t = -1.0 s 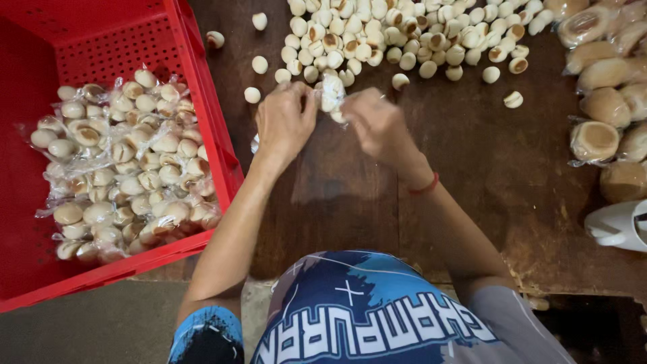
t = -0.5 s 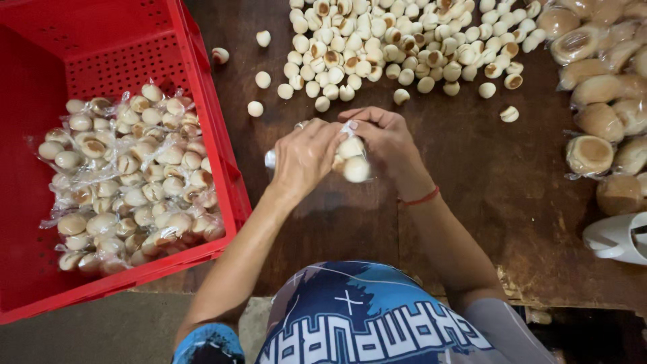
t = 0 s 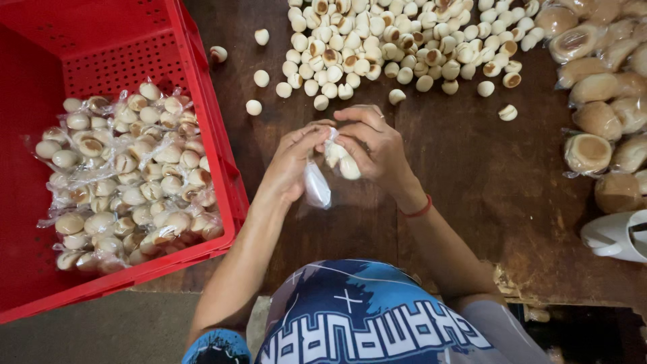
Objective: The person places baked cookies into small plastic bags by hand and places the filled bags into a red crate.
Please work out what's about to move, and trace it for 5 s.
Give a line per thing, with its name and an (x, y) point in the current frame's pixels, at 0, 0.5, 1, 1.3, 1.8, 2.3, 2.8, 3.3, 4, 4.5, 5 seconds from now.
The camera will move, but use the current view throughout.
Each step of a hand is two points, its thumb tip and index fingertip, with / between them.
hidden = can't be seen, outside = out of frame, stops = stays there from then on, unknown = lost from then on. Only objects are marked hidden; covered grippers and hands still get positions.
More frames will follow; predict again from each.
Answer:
small clear bag of cookies: (342, 157) (279, 145) hidden hidden hidden hidden hidden hidden hidden hidden hidden
bundle of empty plastic bags: (316, 185) (256, 182) (288, 133) (315, 135) (320, 175) (332, 197) (321, 174) (321, 186) (318, 178) (292, 161) (290, 161)
small clear plastic bag: hidden hidden (316, 146) (340, 149) (353, 140) (338, 165) (339, 148) (335, 147) (339, 136) (321, 131) (328, 143)
handful of small round cookies: hidden hidden hidden hidden hidden hidden (405, 72) (398, 69) (340, 136) (318, 143) (327, 150)
left hand: (329, 132)/(336, 129) (243, 127)/(241, 129) (306, 114)/(290, 89) (333, 121)/(333, 114) (330, 127)/(332, 126) (342, 149)/(344, 153) (318, 144)/(319, 138) (319, 151)/(319, 138) (328, 153)/(334, 119) (311, 129)/(320, 89) (310, 126)/(316, 116)
right hand: (339, 142)/(339, 136) (325, 144)/(318, 139) (319, 142)/(318, 140) (342, 133)/(342, 123) (364, 112)/(367, 118) (349, 152)/(352, 151) (375, 90)/(395, 65) (385, 75)/(396, 65) (346, 113)/(332, 129) (351, 128)/(331, 112) (342, 128)/(341, 132)

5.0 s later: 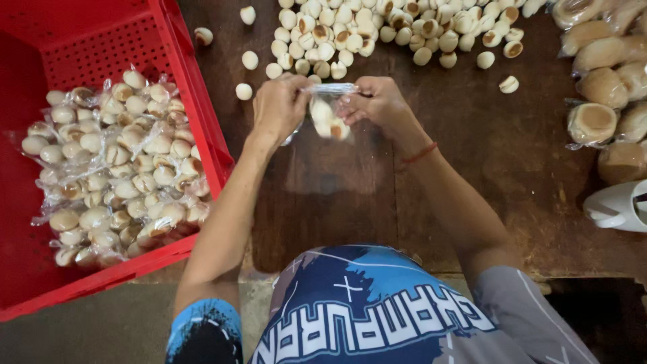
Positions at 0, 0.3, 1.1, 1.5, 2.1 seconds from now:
bundle of empty plastic bags: (291, 133) (291, 152) (261, 141) (306, 161) (195, 137)
small clear plastic bag: (331, 113) (352, 117) (334, 131) (326, 115) (143, 84)
handful of small round cookies: (330, 120) (352, 120) (334, 135) (327, 119) (140, 86)
left hand: (310, 96)/(316, 84) (311, 117)/(317, 110) (324, 107)/(326, 97) (320, 105)/(326, 109) (158, 77)/(151, 71)
right hand: (344, 96)/(344, 101) (357, 107)/(353, 105) (338, 100)/(330, 100) (333, 109)/(333, 101) (309, 119)/(300, 108)

